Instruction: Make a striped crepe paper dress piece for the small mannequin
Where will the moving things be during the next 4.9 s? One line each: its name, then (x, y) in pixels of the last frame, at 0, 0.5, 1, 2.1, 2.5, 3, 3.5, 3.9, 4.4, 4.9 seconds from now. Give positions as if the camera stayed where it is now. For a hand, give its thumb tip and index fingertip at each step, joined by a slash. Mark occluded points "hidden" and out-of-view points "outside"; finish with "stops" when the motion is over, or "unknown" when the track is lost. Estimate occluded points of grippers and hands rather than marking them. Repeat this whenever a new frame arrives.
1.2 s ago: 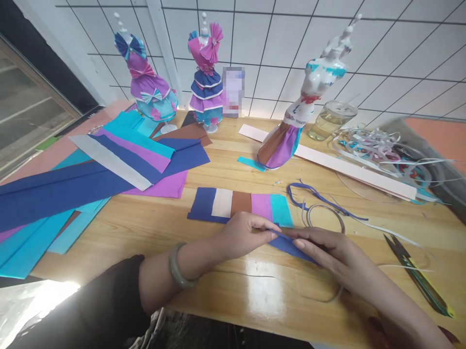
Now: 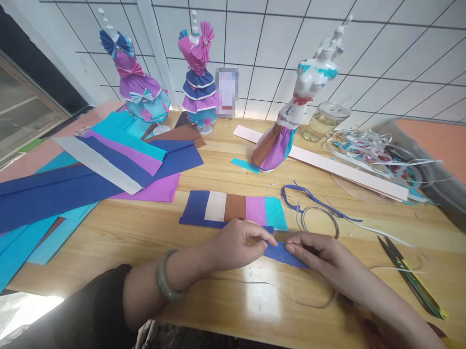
narrow dark blue crepe paper strip: (290, 256) (293, 255) (298, 260) (288, 253) (294, 243) (292, 241) stops
left hand: (268, 244)/(280, 248) (266, 241)/(277, 244) (266, 243)/(276, 247) (268, 245)/(280, 247) (268, 234)/(276, 236) (265, 238)/(266, 241) (265, 238)/(266, 239) (265, 237)/(269, 239) (266, 238)/(269, 239) (269, 237)/(274, 231)
right hand: (287, 247)/(287, 261) (293, 262)/(279, 250) (299, 254)/(306, 275) (282, 244)/(284, 256) (290, 236)/(294, 249) (285, 232)/(289, 245) (283, 230)/(286, 244) (284, 229)/(286, 243) stops

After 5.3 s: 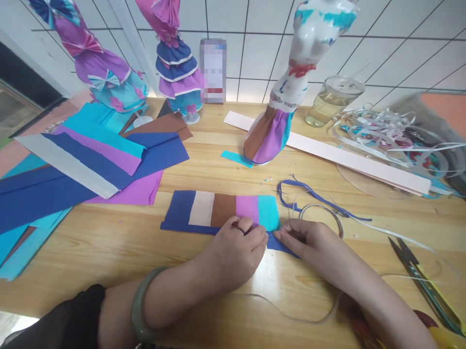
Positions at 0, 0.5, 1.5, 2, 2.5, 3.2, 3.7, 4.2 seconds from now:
left hand: (261, 246)/(264, 238) (257, 248)/(259, 244) (257, 249)/(259, 244) (258, 249)/(261, 242) (259, 249)/(262, 242) (259, 249)/(262, 242) (257, 252)/(259, 248) (260, 259)/(260, 250)
right hand: (277, 233)/(278, 245) (284, 231)/(288, 241) (290, 231)/(300, 244) (290, 229)/(304, 240) (283, 232)/(301, 238) (280, 230)/(300, 236) stops

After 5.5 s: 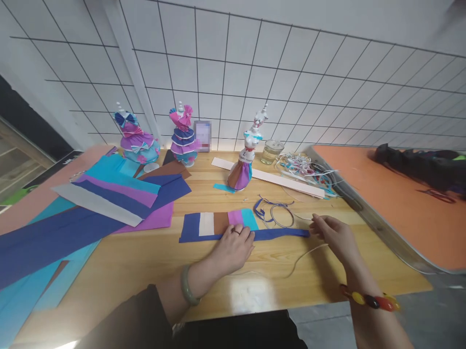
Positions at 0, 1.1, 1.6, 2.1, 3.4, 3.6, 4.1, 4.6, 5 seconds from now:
yellow and green thread snips: hidden hidden hidden (303, 284) (289, 277) (289, 277) (289, 276) (283, 274) (276, 266)
left hand: (253, 247)/(253, 235) (253, 245)/(251, 235) (235, 218)/(237, 213) (249, 225)/(241, 218) (255, 235)/(250, 229) (255, 235)/(250, 229) (258, 237)/(252, 231) (261, 233)/(253, 231) (258, 230)/(249, 228)

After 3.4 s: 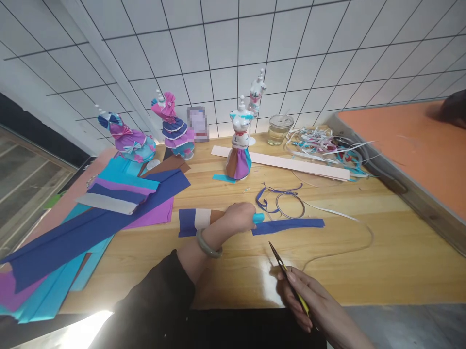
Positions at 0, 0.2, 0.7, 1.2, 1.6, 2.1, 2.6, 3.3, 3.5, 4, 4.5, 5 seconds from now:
five-color striped crepe paper panel: (218, 219) (218, 218) (219, 219) (220, 219) (221, 224) (221, 225) (218, 227) (218, 229) stops
narrow dark blue crepe paper strip: (291, 224) (292, 223) (290, 224) (289, 224) (285, 224) (285, 226) (282, 226) (280, 226) (279, 226) (277, 225) (275, 225) (271, 232)
yellow and green thread snips: (289, 278) (289, 278) (289, 277) (283, 274) (274, 266) (272, 262) (265, 262) (263, 253) (262, 251) stops
right hand: (285, 272)/(278, 281) (285, 271)/(280, 283) (286, 268)/(275, 275) (280, 262)/(266, 264) (272, 252)/(261, 261) (278, 250)/(259, 263) (266, 249)/(253, 260) (262, 238)/(251, 248) (262, 238)/(251, 249) (263, 238)/(253, 250) stops

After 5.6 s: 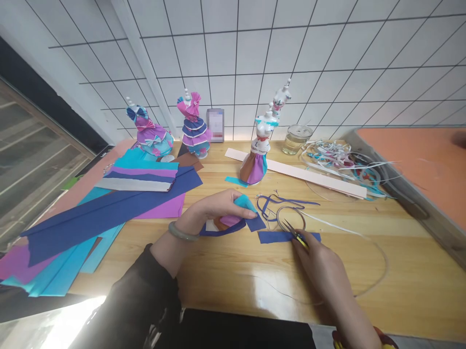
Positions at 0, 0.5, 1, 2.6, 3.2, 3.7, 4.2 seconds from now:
five-color striped crepe paper panel: (222, 222) (222, 224) (224, 228) (232, 220) (239, 227) (230, 221) (224, 208)
yellow and green thread snips: (297, 236) (303, 233) (295, 234) (320, 221) (311, 195) (281, 177) (255, 161)
left hand: (257, 219)/(251, 220) (249, 235)/(252, 233) (266, 237)/(279, 222) (195, 244)/(206, 236) (230, 252)/(246, 237) (230, 235)/(244, 227) (225, 230)/(234, 222)
right hand: (298, 241)/(298, 233) (310, 242)/(304, 235) (273, 239)/(273, 237) (291, 226)/(298, 223) (287, 204)/(288, 207) (260, 193)/(267, 190) (243, 170)/(246, 159)

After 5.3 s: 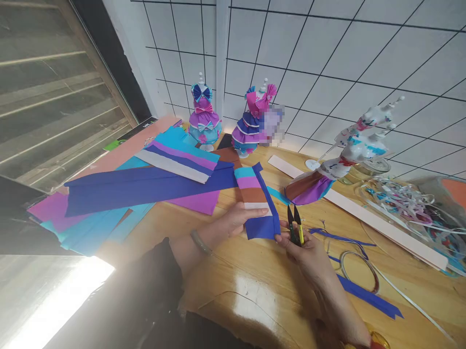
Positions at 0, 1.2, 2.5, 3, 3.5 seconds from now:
yellow and green thread snips: (296, 228) (284, 229) (282, 247) (281, 248) (275, 246)
left hand: (270, 213)/(273, 208) (270, 222)/(271, 212) (264, 220)/(264, 208) stops
right hand: (277, 234)/(279, 224) (266, 235)/(268, 233) (275, 246)/(271, 258) (274, 244)/(268, 254) (275, 247)/(274, 256)

